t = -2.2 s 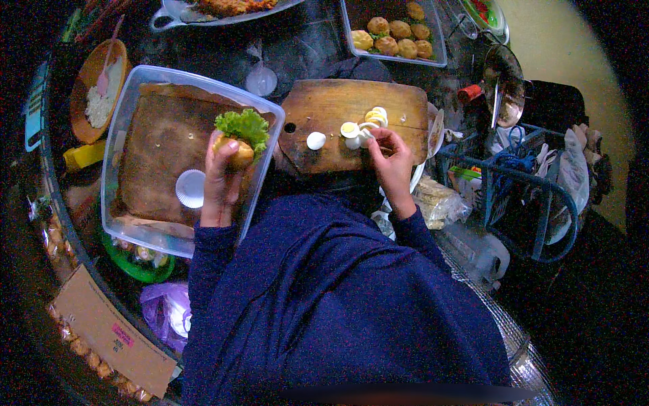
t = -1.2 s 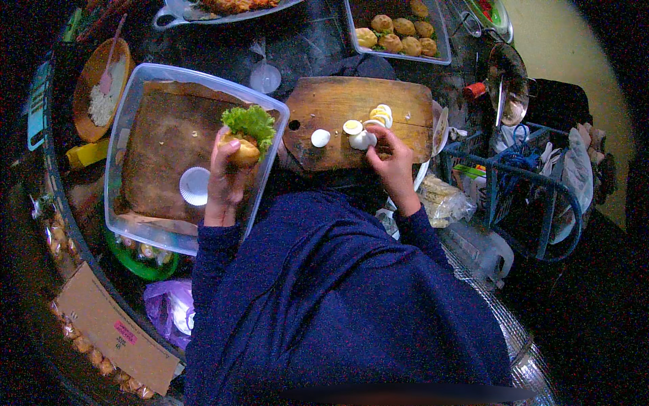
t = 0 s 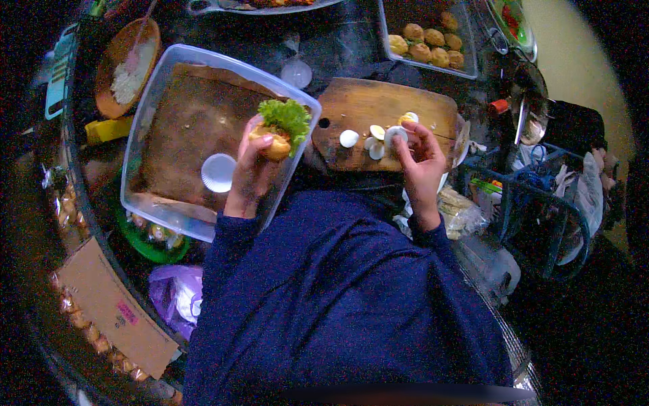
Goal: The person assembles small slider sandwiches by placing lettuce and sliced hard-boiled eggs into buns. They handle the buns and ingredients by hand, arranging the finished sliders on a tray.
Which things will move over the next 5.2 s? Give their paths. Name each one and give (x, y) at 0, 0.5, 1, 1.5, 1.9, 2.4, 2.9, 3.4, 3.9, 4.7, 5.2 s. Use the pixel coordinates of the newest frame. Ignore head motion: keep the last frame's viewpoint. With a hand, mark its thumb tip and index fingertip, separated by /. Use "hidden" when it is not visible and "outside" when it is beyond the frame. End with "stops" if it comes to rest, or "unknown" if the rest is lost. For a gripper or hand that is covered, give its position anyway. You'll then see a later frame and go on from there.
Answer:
slider bun with lettuce: (273, 139) (276, 143) (278, 141) (279, 141) (279, 140) (274, 136) (271, 127) (330, 34) outside outside outside
hard-boiled egg slice: (396, 136) (288, 137) hidden hidden hidden hidden hidden hidden hidden hidden hidden
left hand: (267, 137)/(272, 113) (271, 148)/(278, 109) (274, 148)/(279, 112) (264, 143)/(279, 112) (271, 142)/(276, 114) (271, 138)/(269, 114) (268, 130)/(262, 109) (236, 99)/(253, 76) (209, 100)/(212, 83) (228, 100)/(229, 81) (174, 139)/(179, 124)
right hand: (396, 140)/(402, 124) (299, 134)/(290, 122) (288, 138)/(283, 130) (294, 132)/(291, 124) (297, 126)/(291, 117) (288, 150)/(299, 120) (276, 144)/(291, 91) (346, 22)/(331, 16) outside (466, 9)/(464, 7) (431, 57)/(431, 53)

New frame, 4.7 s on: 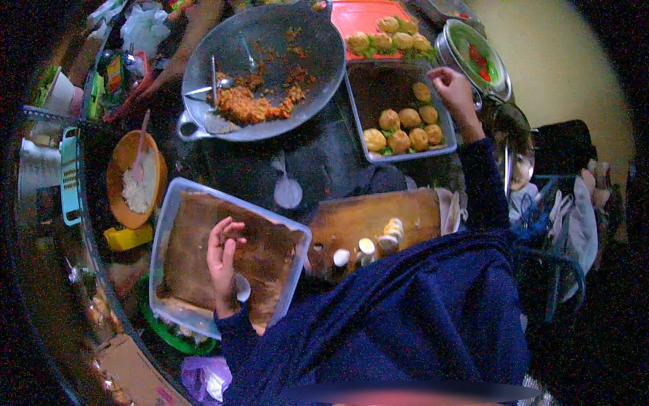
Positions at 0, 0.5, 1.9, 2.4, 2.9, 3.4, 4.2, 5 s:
slider bun with lettuce: (389, 120) (389, 120) (386, 114) (343, 141) (279, 255) (282, 254) (280, 254) (277, 259)
white paper cupcake liner: (241, 288) (241, 288) (216, 245) (258, 246) (262, 247) (267, 247) (280, 248) (284, 249)
left hand: (232, 238)/(229, 218) (193, 275)/(195, 260) (207, 251)/(203, 246) (250, 248)/(242, 227) (251, 260)/(263, 240) (254, 255)/(274, 240) (296, 264)/(273, 239) (287, 272)/(269, 239)
right hand: (433, 79)/(431, 76) (408, 146)/(408, 140) (380, 121)/(384, 101) (345, 150)/(328, 124) (284, 278)/(258, 256) (291, 280)/(256, 252) (301, 260)/(300, 238) (303, 264)/(298, 253)

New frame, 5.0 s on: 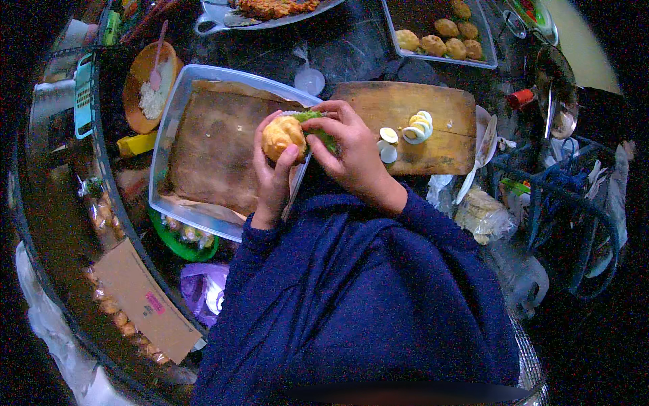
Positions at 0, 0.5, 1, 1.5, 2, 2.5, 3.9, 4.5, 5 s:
slider bun with lettuce: (286, 138) (287, 149) (288, 151) (293, 152) (293, 152) (294, 153) (293, 147) (211, 125) (210, 133)
white paper cupcake liner: (291, 116) (290, 121) (290, 126) (289, 131) (291, 127) hidden hidden hidden hidden
left hand: (293, 145)/(278, 113) (301, 148)/(287, 124) (293, 154)/(284, 122) (299, 156)/(289, 122) (297, 151)/(288, 122) (301, 153)/(291, 123) (291, 153)/(285, 116) (223, 137)/(215, 72) (213, 156)/(201, 76)
right hand: (313, 139)/(308, 125) (312, 153)/(306, 139) (314, 150)/(308, 132) (318, 133)/(313, 109) (321, 131)/(318, 111) (324, 139)/(311, 125) (317, 133)/(315, 121) (221, 135)/(195, 125) (210, 103)/(180, 80)

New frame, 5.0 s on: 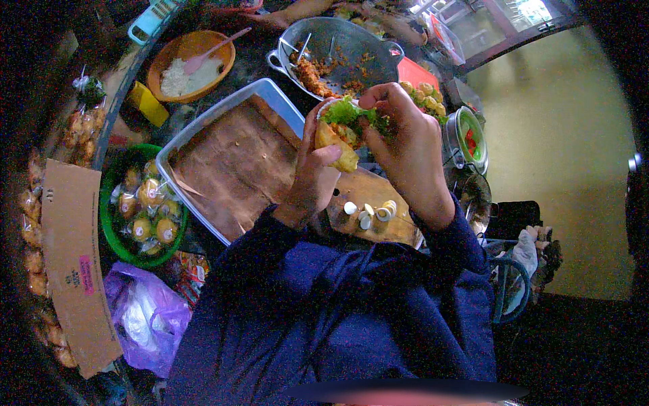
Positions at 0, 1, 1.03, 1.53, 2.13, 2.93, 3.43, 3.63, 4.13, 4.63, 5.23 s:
slider bun with lettuce: (338, 136) (343, 140) (343, 140) (342, 147) (326, 162) (317, 179) (319, 181) (319, 185) (317, 189) (310, 191) (309, 195)
left hand: (335, 150)/(336, 101) (339, 141)/(341, 113) (339, 141)/(341, 114) (351, 159)/(344, 131) (333, 153)/(324, 145) (319, 169)/(310, 163) (317, 172)/(314, 165) (317, 177)/(313, 171) (315, 179)/(309, 174) (313, 183)/(307, 176) (309, 186)/(304, 178)
right hand: (369, 123)/(374, 102) (364, 128)/(372, 107) (365, 129)/(371, 108) (359, 140)/(354, 125) (357, 175)/(358, 155) (333, 191)/(333, 178) (336, 185)/(338, 177) (336, 189)/(341, 178) (384, 221)/(388, 209) (376, 221)/(380, 213) (382, 214)/(385, 208)

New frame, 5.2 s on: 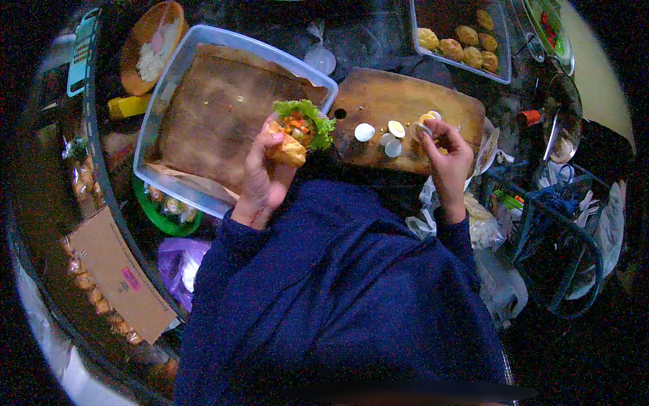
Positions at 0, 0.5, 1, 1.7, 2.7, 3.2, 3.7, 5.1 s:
slider bun with lettuce: (292, 137) (298, 144) (306, 141) (308, 136) (347, 73) outside outside hidden
hard-boiled egg slice: (423, 129) (309, 132) hidden hidden hidden hidden hidden hidden
left hand: (278, 132)/(288, 112) (291, 143)/(296, 113) (301, 135)/(303, 112) (300, 121)/(307, 111) (338, 59)/(341, 52) (301, 54)/(308, 45) (302, 55)/(309, 49) (288, 83)/(288, 72)
right hand: (421, 132)/(427, 123) (312, 138)/(314, 120) (321, 133)/(317, 122) (328, 143)/(340, 99) (349, 66)/(349, 35) outside outside (327, 53)/(331, 48)

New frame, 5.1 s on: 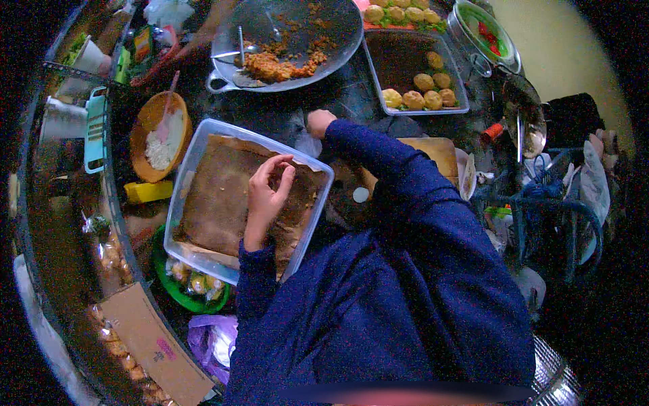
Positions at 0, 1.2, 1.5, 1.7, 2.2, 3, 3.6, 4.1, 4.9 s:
small stack of white paper liners: hidden hidden hidden hidden hidden (281, 196) (280, 190) (284, 182) (290, 181)
left hand: (291, 167)/(289, 157) (292, 172)/(291, 162) (292, 173)/(291, 163) (292, 174)/(291, 164) (290, 173)/(288, 161) (267, 170)/(284, 152) (274, 176)/(281, 150) (296, 181)/(284, 148) (296, 185)/(291, 147)
right hand: (312, 131)/(315, 126) (313, 128)/(311, 126) (311, 124)/(311, 123) (308, 120)/(304, 118) (299, 122)/(295, 116) (273, 191)/(277, 173) (279, 190)/(280, 170) (294, 189)/(299, 170) (299, 196)/(298, 173)

